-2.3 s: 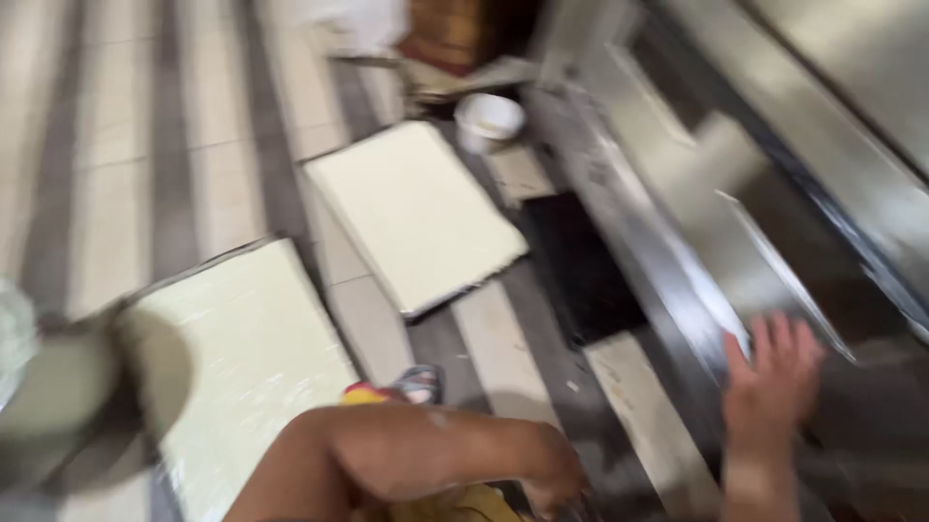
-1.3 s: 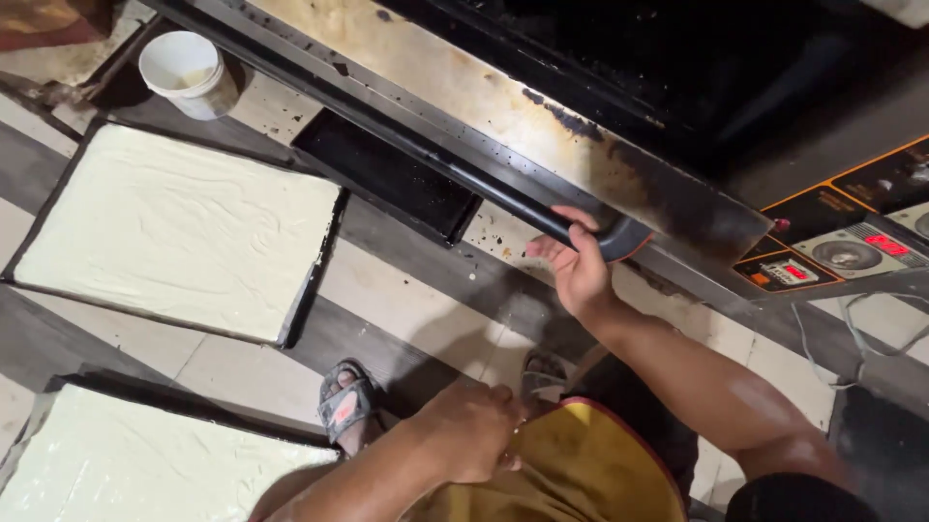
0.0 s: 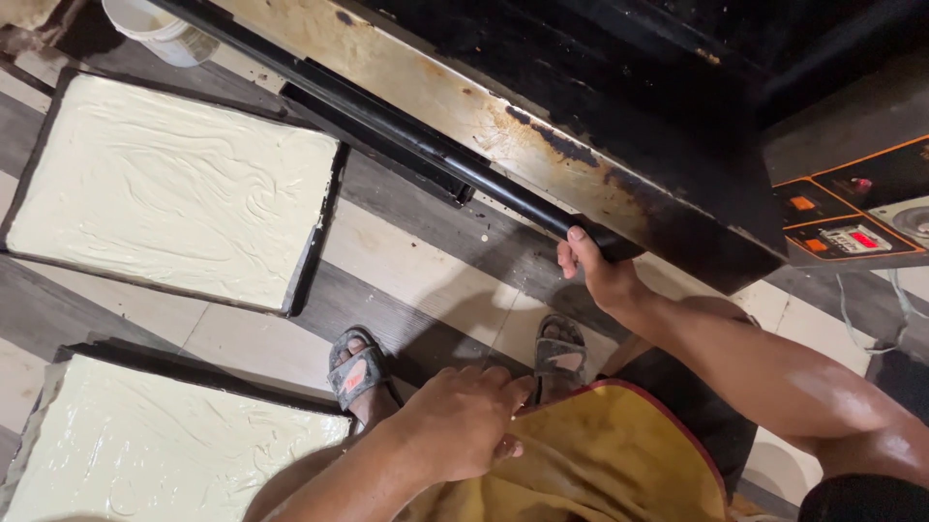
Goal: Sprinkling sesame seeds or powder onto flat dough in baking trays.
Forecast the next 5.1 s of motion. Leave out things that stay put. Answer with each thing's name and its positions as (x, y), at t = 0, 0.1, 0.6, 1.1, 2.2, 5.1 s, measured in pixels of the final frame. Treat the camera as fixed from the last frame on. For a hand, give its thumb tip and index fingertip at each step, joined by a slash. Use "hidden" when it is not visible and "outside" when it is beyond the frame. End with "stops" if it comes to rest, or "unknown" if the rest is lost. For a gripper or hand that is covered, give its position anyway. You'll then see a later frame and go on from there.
steel oven door with black handle: (486, 116) (487, 115) (483, 116) (481, 98) outside hidden
right hand: (571, 231)/(569, 252) (571, 231)/(569, 251) (571, 228)/(569, 252) (574, 220)/(569, 239) (761, 2)/(684, 44) unknown

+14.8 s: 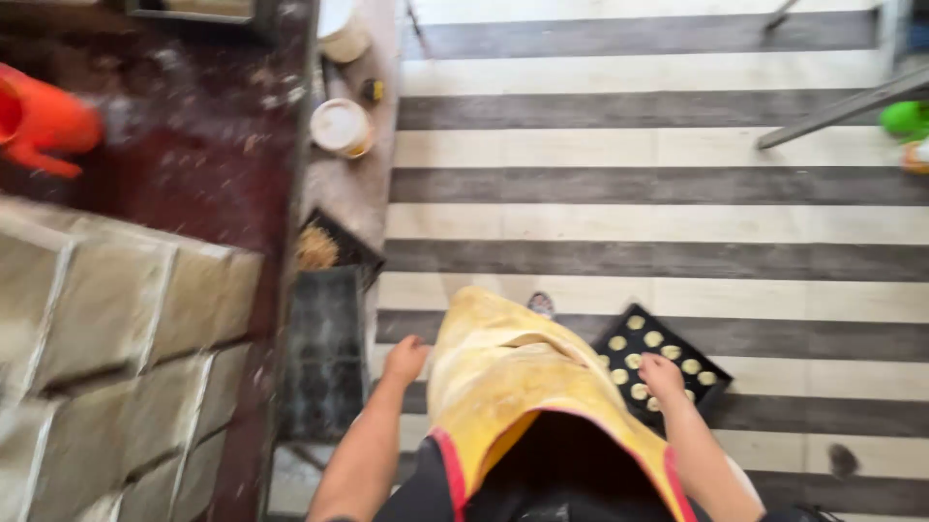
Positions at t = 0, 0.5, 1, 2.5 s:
right hand: (641, 360)/(636, 372) (559, 288)/(558, 291) (460, 344)/(451, 338) (614, 372)/(605, 370)

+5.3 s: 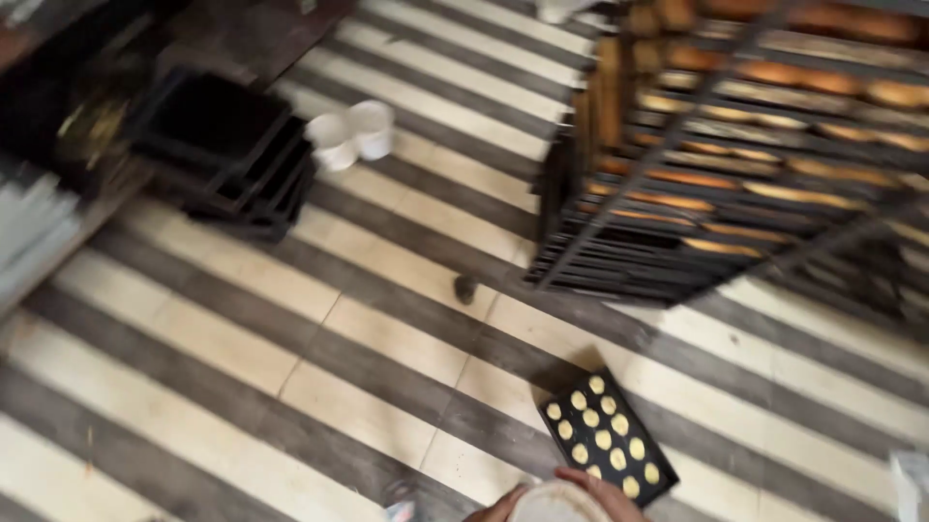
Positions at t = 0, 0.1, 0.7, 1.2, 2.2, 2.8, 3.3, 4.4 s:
white and orange tub of sesame seeds: (559, 510) outside outside outside outside outside outside outside
round white plastic tub lid: (559, 507) outside outside outside outside outside hidden outside
left hand: (515, 515)/(516, 484) (539, 516)/(546, 485) outside/(783, 511) outside outside outside outside outside

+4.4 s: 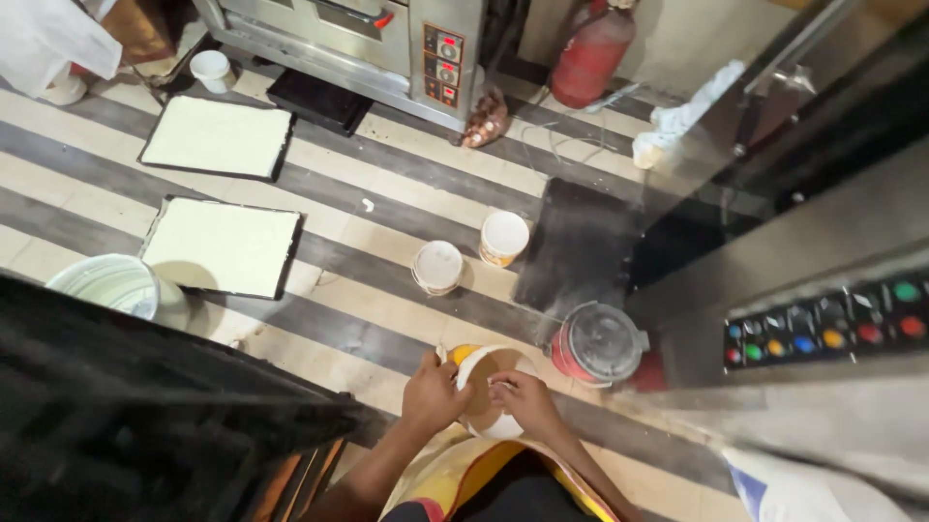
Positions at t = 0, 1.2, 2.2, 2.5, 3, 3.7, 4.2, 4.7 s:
white and orange tub of sesame seeds: (492, 389) (338, 110) (348, 66) (303, 45) (279, 89) (282, 123) (286, 161) (283, 203)
round white plastic tub lid: (440, 354) (290, 101) hidden hidden hidden (262, 142) (266, 178) (271, 222)
left hand: (467, 384)/(453, 376) (320, 107)/(307, 120) (331, 64)/(324, 83) (292, 48)/(286, 67) (275, 93)/(272, 105) (279, 129)/(275, 140) (281, 166)/(282, 181) (281, 206)/(282, 222)
right hand: (494, 384)/(488, 380) (362, 67)/(361, 62) outside (365, 16)/outside (306, 73)/(302, 75) (288, 151)/(282, 155) (275, 152)/(272, 155) (264, 177)/(266, 182)

